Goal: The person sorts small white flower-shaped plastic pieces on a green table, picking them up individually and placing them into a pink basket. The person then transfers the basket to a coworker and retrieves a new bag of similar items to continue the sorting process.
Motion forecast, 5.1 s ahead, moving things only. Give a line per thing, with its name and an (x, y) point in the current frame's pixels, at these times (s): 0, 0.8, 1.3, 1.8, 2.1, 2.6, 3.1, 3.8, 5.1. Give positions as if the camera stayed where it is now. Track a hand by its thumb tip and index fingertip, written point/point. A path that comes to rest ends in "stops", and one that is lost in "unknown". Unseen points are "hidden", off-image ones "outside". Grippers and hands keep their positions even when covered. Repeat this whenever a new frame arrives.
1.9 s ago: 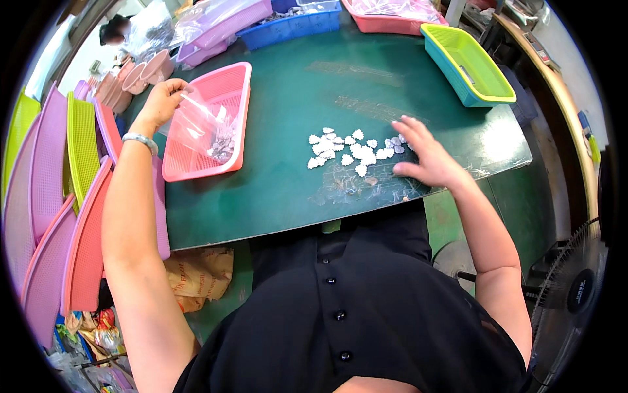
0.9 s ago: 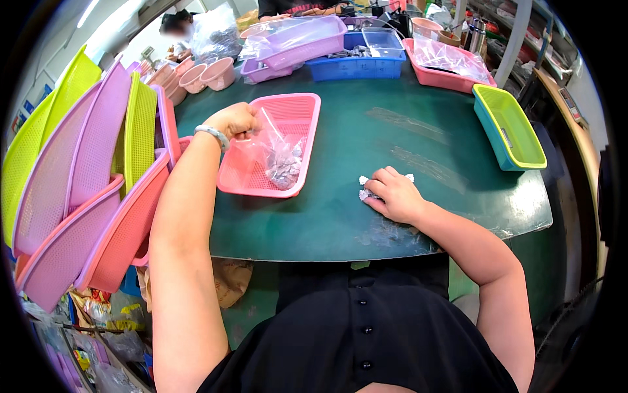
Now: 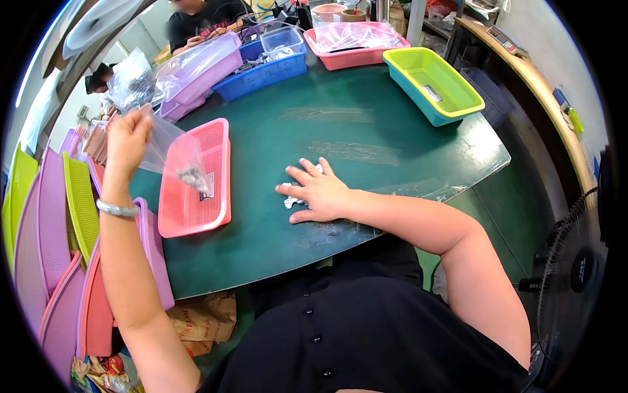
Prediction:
pink perforated plastic basket: (195, 179) (201, 179) (215, 180) (227, 211) (230, 229) (219, 344) (243, 308) (168, 371) (100, 287)
clear plastic bag of small pieces: (175, 157) (306, 115) stops
bunch of small white flower-shaped pieces: (297, 195) (303, 197) (283, 151) (234, 222) (234, 240) (228, 349) (246, 310) (171, 373) (105, 288)
left hand: (148, 120)/(150, 129) (180, 180)/(163, 169) (186, 218)/(186, 204) (197, 258)/(195, 232) (196, 284)/(191, 248) outside/(184, 360) (227, 346)/(213, 321) outside/(177, 391) (114, 299)/(109, 296)
right hand: (294, 220)/(281, 187) (299, 202)/(295, 196) (270, 154)/(270, 153) (251, 168)/(243, 154) (313, 208)/(293, 187) (328, 214)/(312, 194) (255, 254)/(240, 246) (272, 260)/(239, 253) (292, 239)/(253, 242)

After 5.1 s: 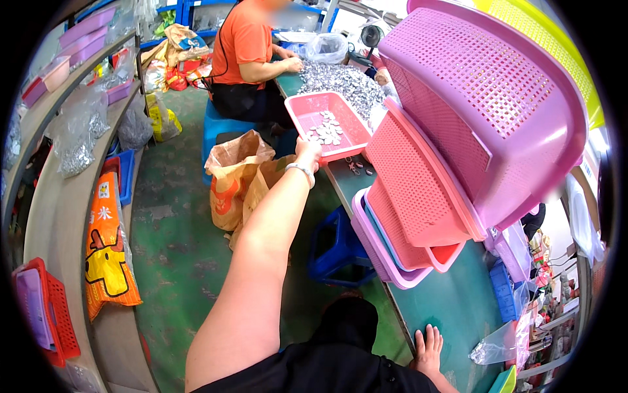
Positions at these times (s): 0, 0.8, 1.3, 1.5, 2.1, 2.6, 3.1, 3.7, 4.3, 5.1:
left hand: (314, 141)/(314, 133) (312, 142)/(308, 136) (313, 143)/(294, 129) (322, 151)/(315, 131) (320, 150)/(316, 147) (319, 153)/(315, 152) (318, 149)/(312, 148) stops

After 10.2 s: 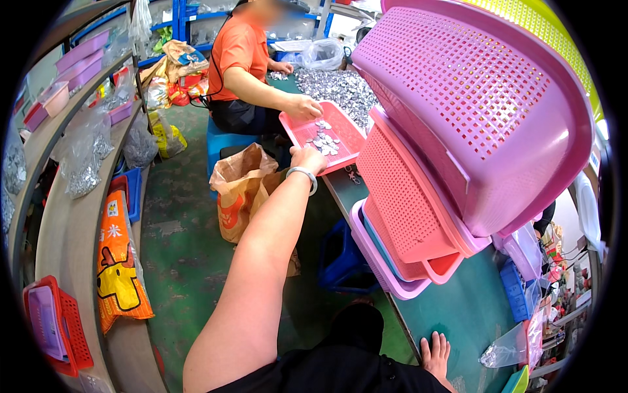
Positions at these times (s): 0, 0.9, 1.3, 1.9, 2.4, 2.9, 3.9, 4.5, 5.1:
pink perforated plastic basket: (324, 137) (322, 137) (323, 136) (323, 137) (319, 135) (278, 151) (376, 366) (449, 345) (457, 347)
bunch of small white flower-shaped pieces: (324, 141) (322, 141) (323, 141) (323, 141) (318, 142) (275, 158) (375, 373) (437, 354) (446, 351)
left hand: (316, 162)/(308, 159) (317, 163)/(308, 160) (319, 161)/(310, 159) (318, 162)/(310, 159) (305, 160)/(304, 152) (248, 189)/(247, 168) (296, 391)/(334, 369) (417, 346)/(436, 331) (451, 338)/(458, 328)
right hand: (419, 360)/(425, 342) (419, 359)/(425, 339) (420, 359)/(425, 339) (421, 359)/(425, 339) (423, 363)/(424, 340) (423, 361)/(425, 338) (467, 361)/(473, 352) (442, 343)/(441, 333) (465, 337)/(466, 321)

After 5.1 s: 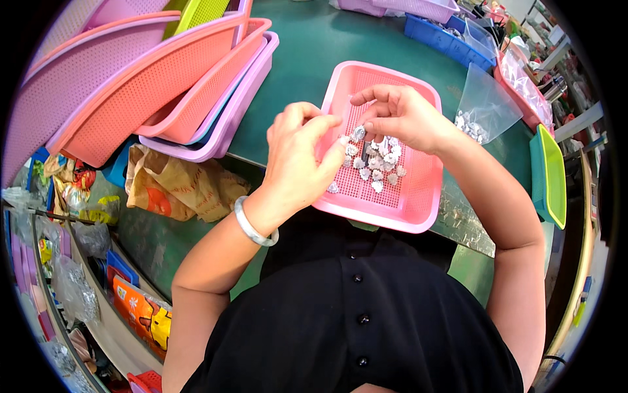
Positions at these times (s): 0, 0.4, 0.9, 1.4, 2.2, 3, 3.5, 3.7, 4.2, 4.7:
pink perforated plastic basket: (377, 146) (377, 146) (377, 146) (377, 146) (377, 146) (506, 75) (563, 98) (557, 92) (526, 80) (514, 67)
clear plastic bag of small pieces: (484, 108) (484, 108) (484, 108) (484, 108) (484, 108) (484, 108) (477, 119) (481, 119) (423, 78) (421, 82)
bunch of small white flower-shaped pieces: (376, 160) (376, 160) (376, 160) (376, 160) (376, 160) (474, 91) (538, 103) (530, 92) (494, 84) (483, 74)
single white flower-shaped piece: (359, 133) (376, 123) (387, 117) (376, 111) hidden hidden hidden hidden hidden hidden
left hand: (335, 144)/(333, 124) (365, 124)/(363, 121) (370, 120)/(374, 111) (380, 125)/(381, 131) (319, 138)/(311, 114) (400, 23)/(404, 31) (474, 91)/(476, 88) (464, 82)/(467, 83) (404, 54)/(415, 55) (395, 82)/(412, 77)
right hand: (367, 128)/(354, 107) (393, 115)/(378, 99) (397, 112)/(384, 91) (390, 108)/(386, 85) (412, 109)/(410, 84) (559, 83)/(547, 75) unknown

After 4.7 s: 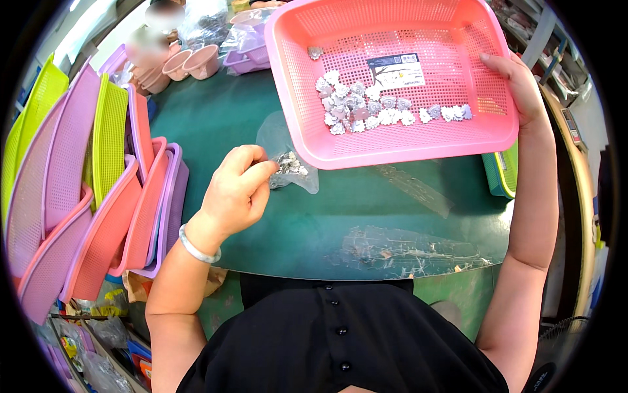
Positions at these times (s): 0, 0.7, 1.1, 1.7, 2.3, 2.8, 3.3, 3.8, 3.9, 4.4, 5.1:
pink perforated plastic basket: (392, 79) (382, 78) (360, 55) (336, 37) (284, 47) (252, 52) (212, 65) (191, 117) (204, 90) (363, 132) (105, 324)
clear plastic bag of small pieces: (289, 160) (283, 169) (270, 172) (244, 185) (243, 199) (242, 196) (238, 194) (255, 202) (252, 198) (232, 253) (143, 385)
bunch of small white flower-shaped pieces: (361, 106) (348, 107) (320, 90) (296, 89) (201, 166) (150, 206) hidden hidden hidden hidden hidden
left hand: (262, 176)/(273, 165) (266, 177)/(275, 168) (261, 163)/(270, 155) (253, 156)/(263, 149) (262, 147)/(271, 140) (261, 144)/(270, 137) (263, 149)/(265, 138) (266, 146)/(265, 140) (262, 145)/(261, 140) (213, 198)/(216, 197) (149, 383)/(146, 381)
right hand: (483, 55)/(471, 48) (478, 50)/(465, 39) (461, 15)/(446, 7) outside outside outside (179, 7)/outside (231, 105)/(141, 7) (252, 53)/outside (420, 125)/(413, 117) (198, 363)/(170, 353)

